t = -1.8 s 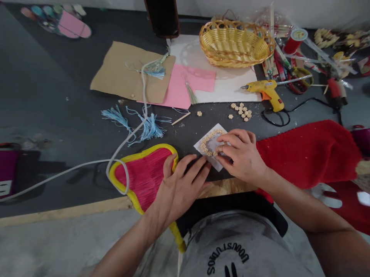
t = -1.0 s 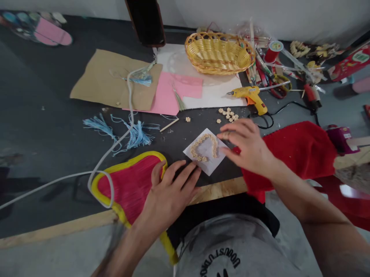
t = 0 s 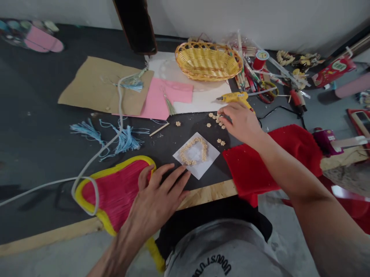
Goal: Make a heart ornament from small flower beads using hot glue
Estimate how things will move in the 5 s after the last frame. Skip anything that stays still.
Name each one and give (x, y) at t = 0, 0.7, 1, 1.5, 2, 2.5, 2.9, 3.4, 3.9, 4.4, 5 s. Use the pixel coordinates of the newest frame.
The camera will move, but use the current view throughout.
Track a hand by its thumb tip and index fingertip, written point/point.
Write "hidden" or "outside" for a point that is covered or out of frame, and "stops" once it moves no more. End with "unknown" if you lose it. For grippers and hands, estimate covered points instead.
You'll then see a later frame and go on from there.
small wooden flower bead: (177, 124) (177, 124) (177, 124) (177, 124) (177, 124) (177, 124) (177, 124) (185, 131) (198, 164) hidden hidden
small wooden flower bead: (211, 115) (202, 155) (198, 164) hidden hidden hidden hidden hidden hidden hidden hidden
right hand: (220, 120)/(218, 118) (204, 157)/(204, 155) (202, 165)/(202, 165) (201, 165)/(201, 162) (201, 164)/(202, 164) (227, 131)/(227, 131) (198, 126)/(197, 122) (189, 135)/(186, 134) (202, 165)/(201, 165) (200, 165)/(201, 163) (203, 164)/(202, 161)

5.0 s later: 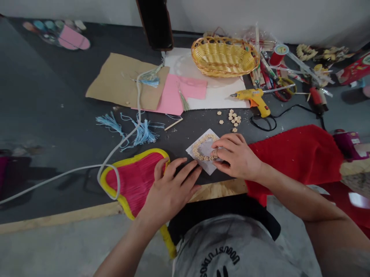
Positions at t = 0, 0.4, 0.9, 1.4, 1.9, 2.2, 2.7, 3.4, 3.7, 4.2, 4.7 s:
left hand: (199, 183)/(202, 170) (199, 183)/(202, 170) (210, 181)/(208, 167) (204, 163)/(205, 157) (207, 158)/(206, 157) (205, 157)/(206, 158) (199, 160)/(203, 151) (189, 152)/(193, 143) (190, 153)/(189, 149) stops
right hand: (215, 160)/(213, 157) (240, 169)/(233, 166) (231, 171)/(224, 162) (231, 170)/(225, 161) (231, 170)/(225, 162) (231, 169)/(225, 162) (231, 170)/(225, 162) (228, 170)/(223, 164) (209, 164)/(208, 156) (208, 162)/(206, 159) (205, 162)/(206, 159)

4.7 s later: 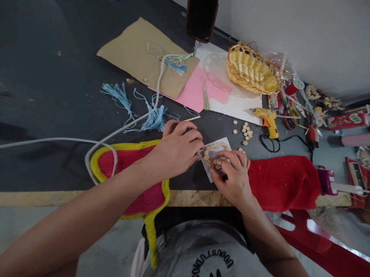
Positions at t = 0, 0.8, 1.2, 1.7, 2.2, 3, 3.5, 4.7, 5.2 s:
right hand: (213, 167)/(213, 164) (212, 165)/(212, 163) (211, 166)/(213, 161) (215, 167)/(215, 165) (217, 168)/(217, 163) (218, 169)/(217, 165) (233, 165)/(232, 159) (258, 130)/(254, 130) (247, 144)/(245, 145)

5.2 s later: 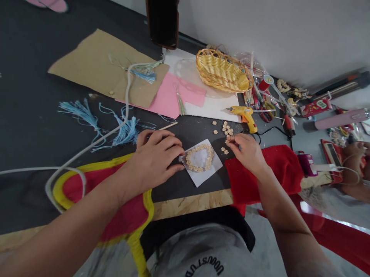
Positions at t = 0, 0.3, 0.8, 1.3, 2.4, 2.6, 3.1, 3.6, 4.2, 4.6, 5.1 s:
left hand: (182, 162)/(181, 155) (181, 163)/(181, 156) (183, 163)/(182, 156) (189, 170)/(181, 156) (193, 172)/(185, 152) (193, 172)/(188, 150) (193, 170)/(190, 148) (192, 171)/(189, 148) (193, 171)/(190, 148) (194, 173)/(190, 152) (203, 210)/(203, 188)
right hand: (228, 143)/(227, 144) (234, 138)/(230, 138) (232, 133)/(230, 132) (208, 177)/(207, 177) (207, 175)/(210, 180) (206, 176)/(210, 177) (207, 172)/(209, 174) (208, 170)/(210, 172) (208, 169)/(210, 172) (223, 168)/(217, 165) (220, 182)/(217, 176)

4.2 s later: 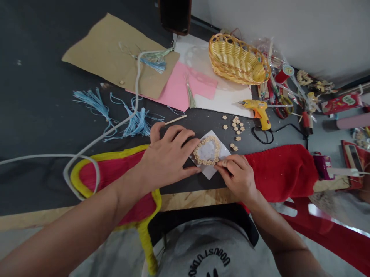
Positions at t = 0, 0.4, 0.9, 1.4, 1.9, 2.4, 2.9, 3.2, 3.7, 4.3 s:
left hand: (201, 166)/(198, 142) (202, 168)/(199, 146) (209, 205)/(210, 184) (210, 203)/(208, 182) (209, 202)/(208, 183) (209, 203)/(209, 181) (211, 202)/(208, 180) (211, 202)/(208, 180) (210, 202)/(208, 181) (210, 202)/(207, 183)
right hand: (217, 165)/(218, 168) (232, 165)/(226, 162) (227, 179)/(224, 173) (212, 172)/(212, 164) (210, 171)/(211, 168) (216, 171)/(215, 166) (216, 170)/(211, 168) (216, 169)/(211, 167) (213, 172)/(210, 167) (212, 170)/(211, 171)

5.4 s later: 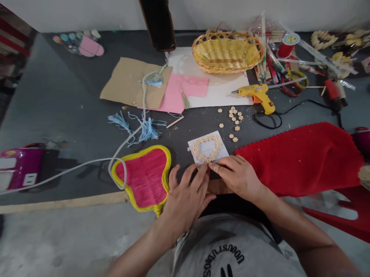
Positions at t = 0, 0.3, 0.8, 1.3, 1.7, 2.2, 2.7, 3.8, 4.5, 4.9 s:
left hand: (213, 192)/(209, 173) (214, 191)/(209, 172) (197, 175)/(200, 170) (201, 157)/(205, 159) (201, 157)/(203, 159) (201, 158)/(204, 158) (199, 175)/(202, 172) (211, 184)/(210, 168) (208, 185)/(210, 170) (209, 184)/(206, 169)
right hand: (217, 171)/(210, 165) (217, 171)/(210, 165) (218, 169)/(210, 165) (218, 168)/(211, 165) (217, 169)/(210, 165) (223, 167)/(216, 165) (230, 167)/(224, 161) (216, 160)/(212, 156) (212, 159)/(211, 161) (212, 158)/(209, 159)

